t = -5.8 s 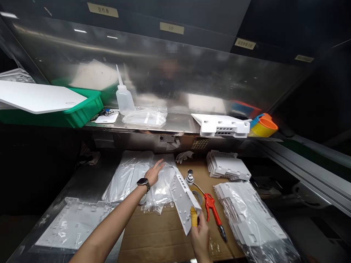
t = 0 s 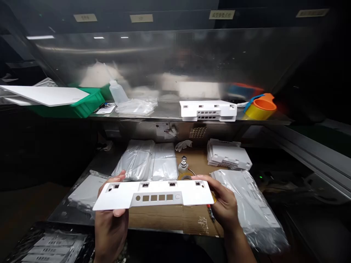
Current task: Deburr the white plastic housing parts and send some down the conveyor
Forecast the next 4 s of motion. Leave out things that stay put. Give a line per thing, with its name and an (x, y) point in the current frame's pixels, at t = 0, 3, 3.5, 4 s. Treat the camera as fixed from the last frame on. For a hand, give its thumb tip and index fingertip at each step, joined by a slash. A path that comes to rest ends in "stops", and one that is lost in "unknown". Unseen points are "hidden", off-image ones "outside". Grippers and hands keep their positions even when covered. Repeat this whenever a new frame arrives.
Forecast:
white plastic housing: (154, 195) (132, 200) (136, 193) (139, 186)
small white wiping cloth: hidden (188, 166) (186, 164) (163, 182)
left hand: (120, 201)/(121, 180) (105, 211)/(107, 194) unknown
right hand: (201, 188)/(198, 178) (186, 171)/(185, 166) (186, 170)/(184, 165) (168, 186)/(167, 179)

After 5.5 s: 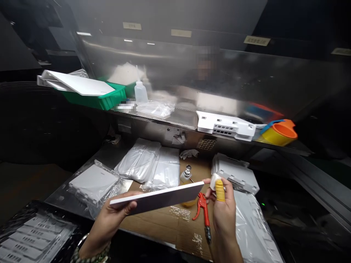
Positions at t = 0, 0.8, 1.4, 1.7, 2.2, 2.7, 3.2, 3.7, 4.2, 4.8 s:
white plastic housing: (158, 198) (160, 190) (156, 189) (158, 190) (163, 194) (171, 193) (172, 189) (161, 185) (158, 184) (154, 182)
small white wiping cloth: (215, 180) (211, 178) (213, 177) (214, 177) (216, 176) (214, 186) (212, 192) (132, 221) (133, 224) hidden
left hand: (139, 200)/(136, 193) (147, 200)/(149, 195) (152, 205)/(164, 195) (154, 206)/(164, 197) (143, 201)/(146, 195) (103, 199)/(136, 178) (143, 182)/(158, 176) (151, 186)/(150, 159) (149, 185)/(142, 159) (135, 183)/(138, 162)
right hand: (213, 182)/(211, 179) (207, 184)/(209, 178) (175, 197)/(170, 194) (178, 191)/(172, 188) (218, 175)/(216, 172) (214, 182)/(207, 185) (212, 188)/(210, 187) (141, 225)/(132, 220) (143, 228)/(134, 225) (184, 202)/(178, 198)

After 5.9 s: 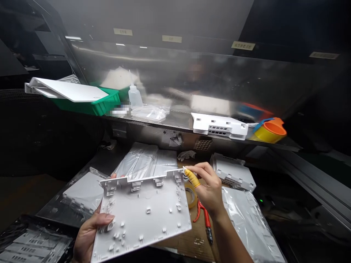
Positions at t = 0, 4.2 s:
white plastic housing: (144, 213) (126, 242)
small white wiping cloth: (185, 170) (187, 196)
left hand: (114, 219)/(113, 188) (107, 242)/(111, 230)
right hand: (190, 172)/(186, 169) (194, 207)/(193, 203)

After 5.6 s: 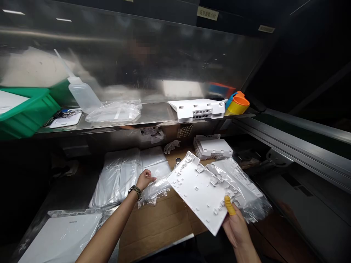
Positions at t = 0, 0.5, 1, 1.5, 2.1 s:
white plastic housing: (202, 191) (177, 189) (174, 191) (169, 189) (186, 182)
clear plastic bag: (155, 178) (154, 178) (153, 177) (152, 179) (163, 172)
left hand: (155, 174)/(154, 173) (159, 177)/(158, 176) (158, 175)/(157, 174) (160, 172)/(162, 164) (150, 192)/(165, 169)
right hand: (223, 198)/(218, 193) (185, 199)/(185, 189) (180, 198)/(179, 188) (179, 207)/(177, 196) (201, 183)/(196, 179)

